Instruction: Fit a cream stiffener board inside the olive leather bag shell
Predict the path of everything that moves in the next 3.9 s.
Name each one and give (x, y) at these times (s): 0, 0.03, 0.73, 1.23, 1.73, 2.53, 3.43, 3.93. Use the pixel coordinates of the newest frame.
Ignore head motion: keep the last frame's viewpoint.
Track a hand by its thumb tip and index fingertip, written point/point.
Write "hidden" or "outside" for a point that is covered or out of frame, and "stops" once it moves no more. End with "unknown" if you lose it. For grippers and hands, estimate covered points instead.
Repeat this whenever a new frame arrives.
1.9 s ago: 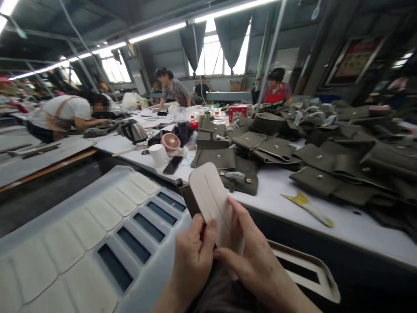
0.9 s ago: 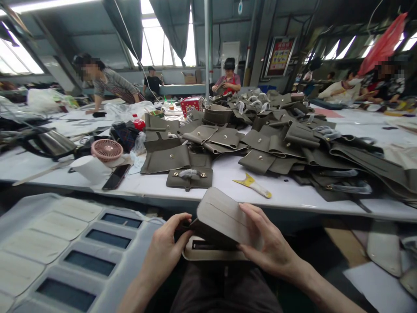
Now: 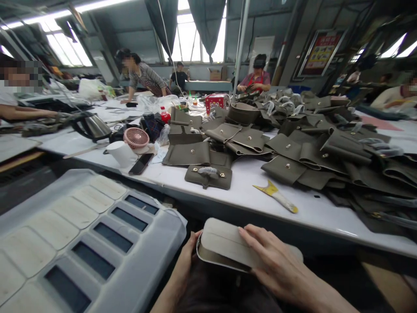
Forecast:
cream stiffener board: (242, 247) (242, 248) (241, 252) (245, 256) stops
olive leather bag shell: (231, 270) (231, 271) (229, 273) (231, 279) stops
left hand: (195, 232)/(207, 231) (195, 232)/(207, 231) (197, 234)/(211, 230) (197, 235)/(212, 233) (200, 234)/(216, 234) (202, 245)/(204, 245) (198, 240)/(203, 238) (199, 237)/(210, 235)
right hand: (266, 265)/(240, 232) (267, 267)/(240, 233) (235, 256)/(230, 244) (220, 261)/(212, 252) (218, 264)/(210, 262) (219, 262)/(209, 257) (218, 260)/(213, 263) (218, 260)/(214, 264)

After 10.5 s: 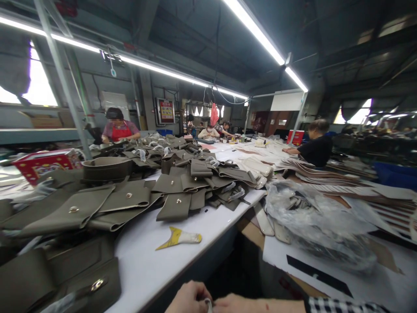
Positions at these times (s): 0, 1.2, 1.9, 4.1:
cream stiffener board: (208, 306) outside outside outside
left hand: (203, 310)/(210, 306) outside outside outside

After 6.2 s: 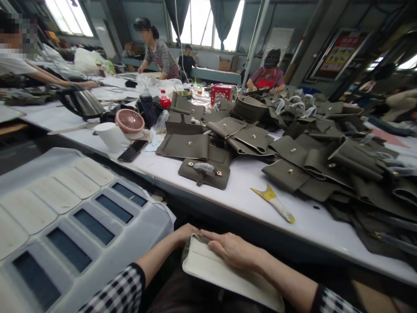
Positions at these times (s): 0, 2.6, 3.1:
olive leather bag shell: (222, 291) (236, 255) (236, 253)
left hand: (210, 227)/(206, 236) (261, 292)/(255, 300) (261, 297)/(256, 300)

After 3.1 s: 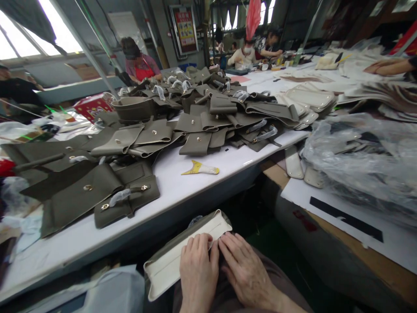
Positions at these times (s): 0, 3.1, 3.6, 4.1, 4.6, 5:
cream stiffener board: (185, 255) (187, 243) (200, 235) (197, 237) (200, 239) (202, 240)
olive leather bag shell: (182, 238) (182, 233) (194, 225) (191, 228) (193, 228) (195, 228)
yellow forked scraper tool: (201, 169) (237, 202) (236, 207) (235, 211) (250, 247) (244, 247)
left hand: (213, 244)/(213, 249) (184, 202)/(195, 198) (231, 193)/(239, 224) (229, 224)/(237, 224) (224, 236)/(240, 222) (226, 233)/(239, 219)
right hand: (229, 263)/(219, 243) (229, 205)/(229, 211) unknown

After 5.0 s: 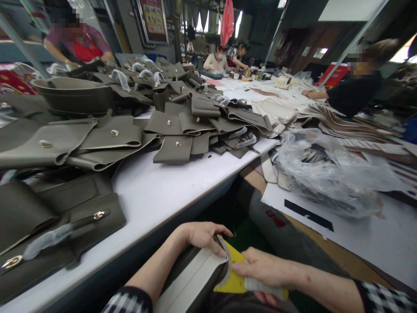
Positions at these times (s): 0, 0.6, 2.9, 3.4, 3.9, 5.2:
cream stiffener board: (194, 280) (193, 280) (194, 285) (195, 281) (190, 293) (185, 298)
olive leather bag shell: (182, 265) (182, 265) (208, 290) (211, 285) (208, 295) (198, 306)
yellow forked scraper tool: (244, 276) (239, 276) (214, 225) (203, 225) (203, 228) (221, 228)
left hand: (225, 265)/(233, 238) (224, 261)/(230, 235) (211, 239)/(217, 237) (210, 239)/(215, 242) (210, 244)/(205, 261) (209, 244)/(207, 248)
right hand: (231, 266)/(246, 290) (225, 264)/(235, 290) (211, 227)/(206, 245) (207, 229)/(204, 247) (201, 239)/(203, 249) (201, 227)/(213, 222)

